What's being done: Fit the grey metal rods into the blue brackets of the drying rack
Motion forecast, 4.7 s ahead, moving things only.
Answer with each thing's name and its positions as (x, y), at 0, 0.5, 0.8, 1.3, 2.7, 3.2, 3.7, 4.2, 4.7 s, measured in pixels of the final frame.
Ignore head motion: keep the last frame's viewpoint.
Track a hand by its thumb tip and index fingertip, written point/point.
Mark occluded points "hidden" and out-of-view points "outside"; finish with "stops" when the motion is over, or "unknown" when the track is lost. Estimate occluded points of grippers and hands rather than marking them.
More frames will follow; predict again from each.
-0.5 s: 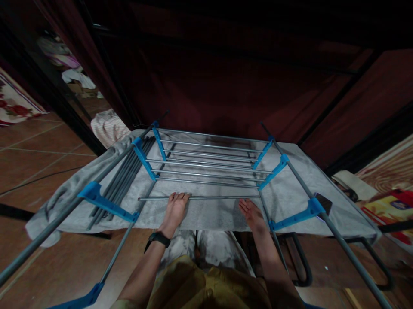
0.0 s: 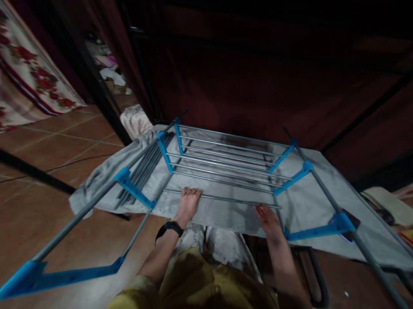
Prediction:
left hand: (195, 197)/(202, 196) (182, 196)/(185, 194) (183, 192)/(182, 188) (183, 187)/(179, 190) (182, 189)/(180, 188) (182, 188)/(180, 188) (182, 188)/(181, 187) stops

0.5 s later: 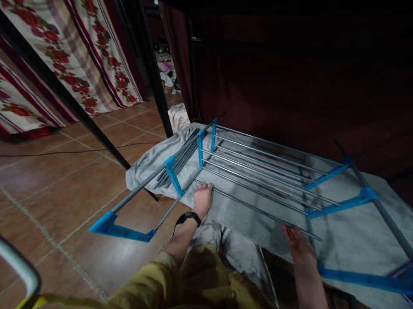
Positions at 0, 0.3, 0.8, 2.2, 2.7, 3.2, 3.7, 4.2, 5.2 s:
grey metal rod: (250, 206) (252, 207) (252, 205) (247, 201) (244, 199) (244, 198) (245, 199) (248, 201) (247, 202)
left hand: (209, 191)/(211, 189) (210, 188)/(210, 184) (210, 183)/(206, 185) stops
right hand: (294, 227)/(296, 229) (292, 227)/(294, 229) (294, 227)/(294, 228) (292, 223)/(295, 226) (290, 220)/(293, 223) (290, 218)/(289, 219) (288, 219)/(289, 220) (287, 220)/(288, 220) (288, 222)/(290, 223)

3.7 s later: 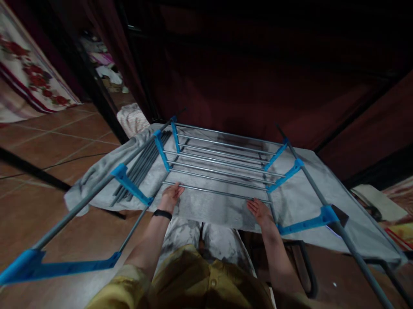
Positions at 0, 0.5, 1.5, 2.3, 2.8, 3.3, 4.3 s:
grey metal rod: (216, 192) (219, 193) (219, 194) (217, 193) (216, 188) (205, 175) (187, 150)
left hand: (179, 185)/(177, 185) (181, 183)/(176, 186) (180, 185)/(177, 186) (175, 183)/(176, 182) (176, 169)/(177, 169) (190, 160)/(191, 159) (217, 179)/(213, 174)
right hand: (254, 200)/(255, 200) (254, 200)/(255, 201) (255, 202)/(256, 203) (261, 203)/(262, 203) (264, 207)/(266, 207) (253, 208)/(253, 204) (225, 207)/(225, 205)

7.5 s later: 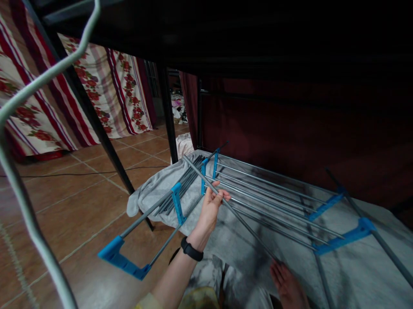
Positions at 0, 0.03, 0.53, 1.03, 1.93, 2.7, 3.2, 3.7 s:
grey metal rod: (229, 208) (229, 208) (223, 193) (229, 175) (201, 128) (237, 181) (249, 207) (253, 218)
left hand: (224, 191)/(219, 184) (224, 192)/(220, 185) (238, 204)/(233, 196) (247, 227)/(244, 222) (202, 141)/(197, 144) (260, 223)/(255, 221) (241, 189)/(237, 185) (218, 188)/(217, 188)
right hand: (284, 266)/(282, 265) (284, 266)/(282, 265) (258, 250)/(252, 261) (243, 246)/(237, 253) unknown

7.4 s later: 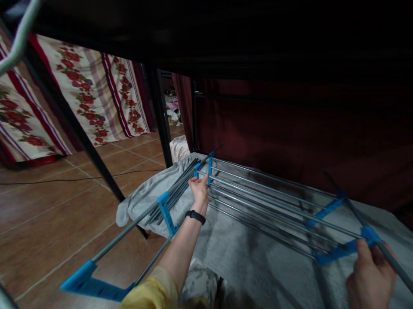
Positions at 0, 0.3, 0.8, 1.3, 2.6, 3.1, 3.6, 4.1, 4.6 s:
grey metal rod: hidden hidden hidden hidden hidden hidden hidden (257, 187) (220, 276)
left hand: (207, 175)/(196, 178) (202, 172)/(198, 169) stops

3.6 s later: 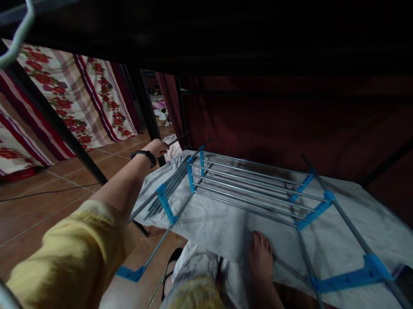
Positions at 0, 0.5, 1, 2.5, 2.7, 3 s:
grey metal rod: hidden (241, 171) (216, 249) (232, 230) (235, 229) (227, 223)
right hand: (254, 244)/(251, 235) (260, 238)/(257, 231) (269, 231)/(268, 226) unknown

